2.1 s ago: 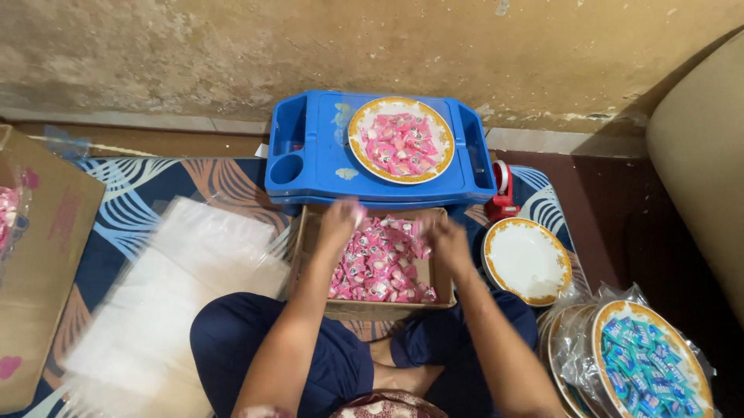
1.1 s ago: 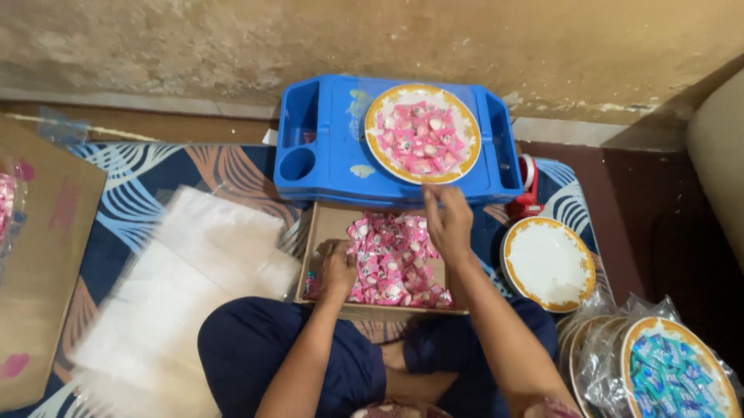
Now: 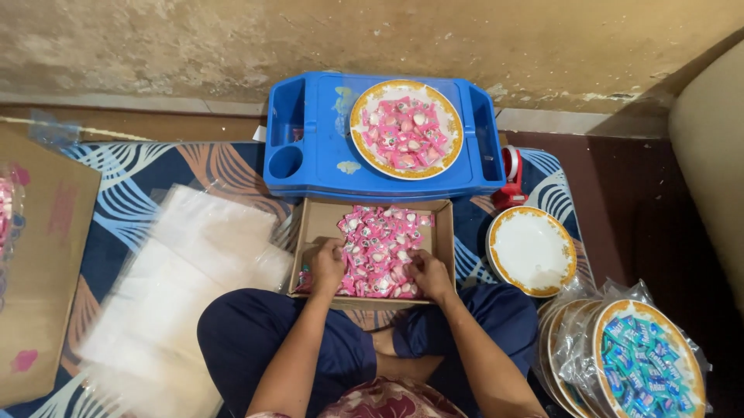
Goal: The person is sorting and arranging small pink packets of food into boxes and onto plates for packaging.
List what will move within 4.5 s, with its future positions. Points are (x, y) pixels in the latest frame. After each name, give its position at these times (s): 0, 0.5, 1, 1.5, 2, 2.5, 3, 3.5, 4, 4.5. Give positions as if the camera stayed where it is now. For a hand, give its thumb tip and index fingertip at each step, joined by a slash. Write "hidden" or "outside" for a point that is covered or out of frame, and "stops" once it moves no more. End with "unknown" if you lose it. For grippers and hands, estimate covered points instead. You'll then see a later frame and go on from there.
small handful of pink candy packets: (342, 253) (373, 179) hidden hidden hidden hidden hidden hidden hidden hidden
small handful of pink candy packets: (410, 265) (442, 180) hidden hidden hidden hidden hidden hidden hidden hidden
left hand: (339, 253)/(343, 245) (367, 175)/(364, 150) (335, 266)/(330, 249) (345, 249)/(347, 241) (334, 245)/(337, 240) (382, 155)/(384, 128) (343, 254)/(339, 238) (343, 259)/(344, 243) (358, 204)/(359, 198) (352, 234)/(349, 224)
right hand: (407, 269)/(407, 257) (456, 169)/(453, 160) (405, 279)/(407, 264) (408, 258)/(406, 249) (415, 258)/(412, 253) (442, 166)/(442, 147) (409, 272)/(412, 256) (408, 272)/(407, 262) (432, 212)/(419, 232) (413, 254)/(414, 244)

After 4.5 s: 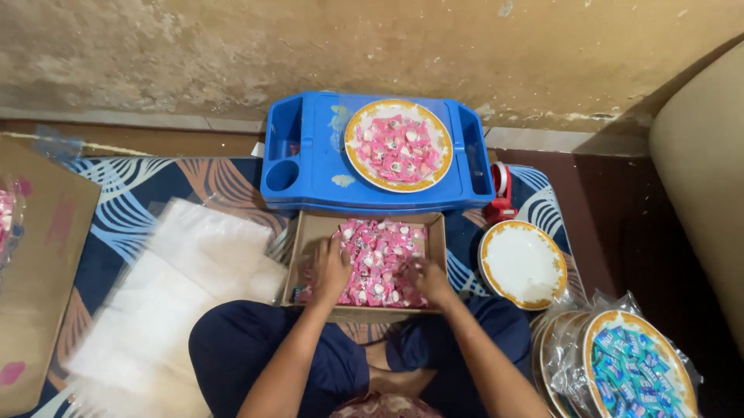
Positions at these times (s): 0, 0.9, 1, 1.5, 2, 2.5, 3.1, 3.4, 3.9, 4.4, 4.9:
small handful of pink candy packets: hidden (414, 280) (415, 281) (429, 183) hidden hidden hidden hidden hidden hidden hidden
left hand: (346, 250)/(342, 240) (330, 269)/(333, 261) (330, 269)/(333, 264) (360, 174)/(359, 171) (342, 259)/(344, 248) (344, 266)/(349, 259) (353, 282)/(356, 264) (356, 277)/(351, 261) (333, 271)/(339, 258) (357, 170)/(352, 150) (339, 289)/(337, 271)
right hand: (406, 270)/(407, 260) (413, 277)/(411, 269) (414, 277)/(410, 272) (435, 185)/(435, 183) (381, 171)/(382, 159) (388, 165)/(388, 153) (401, 287)/(401, 268) (402, 274)/(405, 263) (414, 275)/(410, 263) (445, 176)/(459, 155) (397, 294)/(402, 276)

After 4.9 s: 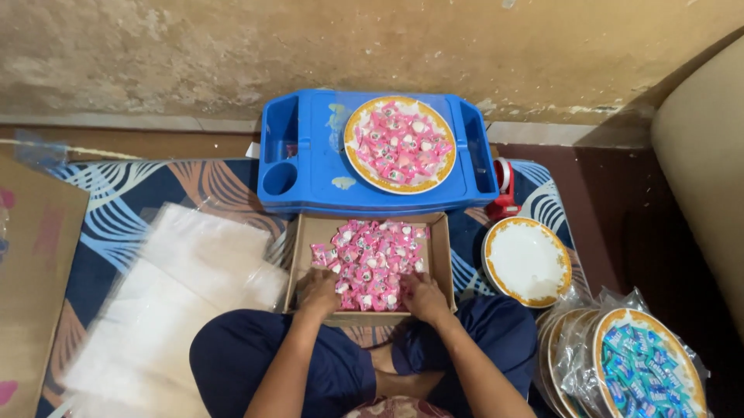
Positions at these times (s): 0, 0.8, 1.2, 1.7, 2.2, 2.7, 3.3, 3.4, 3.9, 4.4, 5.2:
left hand: (340, 294)/(337, 276) (329, 272)/(327, 264) (362, 181)/(360, 170) (347, 284)/(339, 268) (339, 287)/(343, 271) (349, 255)/(348, 243) (349, 248)/(344, 229) (352, 269)/(350, 251) (342, 276)/(349, 265) (346, 288)/(357, 269) (339, 279)/(347, 270)
right hand: (399, 298)/(404, 279) (419, 282)/(414, 272) (443, 192)/(441, 178) (403, 294)/(404, 280) (403, 286)/(408, 277) (420, 266)/(414, 268) (411, 266)/(412, 249) (402, 286)/(401, 271) (404, 282)/(404, 272) (412, 285)/(408, 268) (410, 283)/(409, 269)

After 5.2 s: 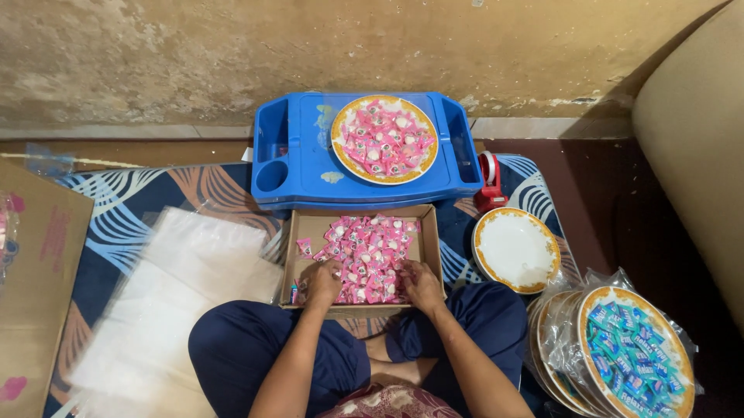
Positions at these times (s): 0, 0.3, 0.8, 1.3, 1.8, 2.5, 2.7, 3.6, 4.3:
left hand: (335, 277)/(343, 269) (334, 280)/(342, 269) (334, 232)/(338, 229) (332, 229)/(331, 221) (337, 280)/(340, 266) (367, 171)/(360, 165) (361, 164)/(355, 143) (344, 272)/(343, 267) (335, 175)/(334, 170)
right hand: (404, 277)/(402, 264) (405, 277)/(401, 264) (424, 233)/(413, 221) (406, 228)/(405, 223) (396, 281)/(390, 262) (418, 173)/(413, 160) (418, 165)/(418, 157) (401, 271)/(403, 265) (419, 180)/(423, 162)

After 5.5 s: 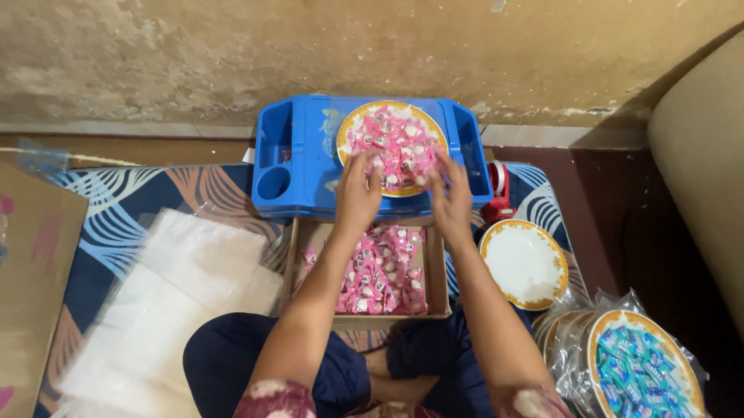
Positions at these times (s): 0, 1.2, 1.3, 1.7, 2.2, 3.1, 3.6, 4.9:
orange-rimmed plate of pink candies: (392, 147) (392, 147) (392, 147) (399, 154) (412, 162) (414, 153) (423, 163) (409, 175)
clear plastic bag: hidden (396, 145) (398, 146) (399, 151) (411, 164) (415, 190) (423, 199) (406, 210)
left hand: (381, 167)/(383, 151) (364, 145)/(367, 143) (360, 145)/(363, 139) (354, 151)/(354, 149) (369, 174)/(368, 172) (360, 246)/(358, 248) (330, 216)/(323, 202) (356, 156)/(339, 162)
right hand: (433, 172)/(437, 151) (377, 153)/(380, 138) (377, 159)/(381, 141) (442, 167)/(442, 172) (446, 187)/(450, 192) (427, 193)/(437, 191) (512, 254)/(498, 256) (495, 190)/(507, 178)

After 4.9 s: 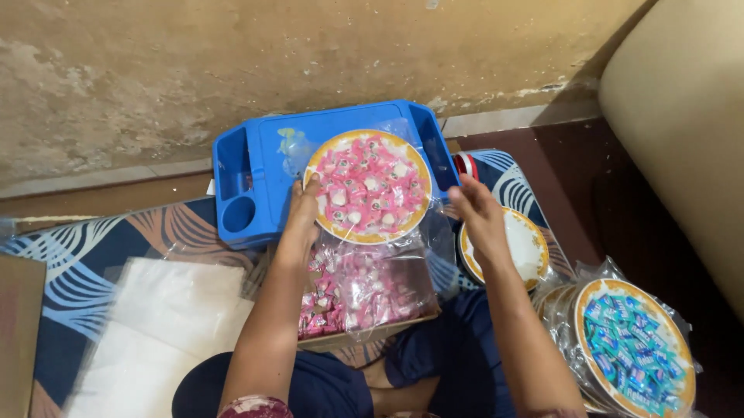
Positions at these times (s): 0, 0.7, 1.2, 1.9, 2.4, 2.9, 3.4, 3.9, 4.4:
orange-rimmed plate of pink candies: (367, 187) (436, 254) (456, 295) (665, 382) outside outside outside outside outside
clear plastic bag: (372, 221) (433, 246) (453, 289) (663, 369) outside outside outside outside outside
empty white plate with orange rim: (511, 247) (511, 247) (511, 247) (511, 247) (511, 247) (511, 247) (511, 247) (511, 247) (492, 244)
left hand: (312, 176)/(299, 183) (374, 215)/(361, 208) (381, 253)/(406, 257) (598, 328)/(598, 307) outside/(650, 415) outside/(629, 391) outside (559, 259)/(564, 242) (457, 249)/(448, 240)
right hand: (449, 191)/(461, 177) (480, 242)/(440, 237) (511, 278)/(477, 268) outside outside outside outside (727, 334)/(712, 306) (543, 245)/(533, 236)

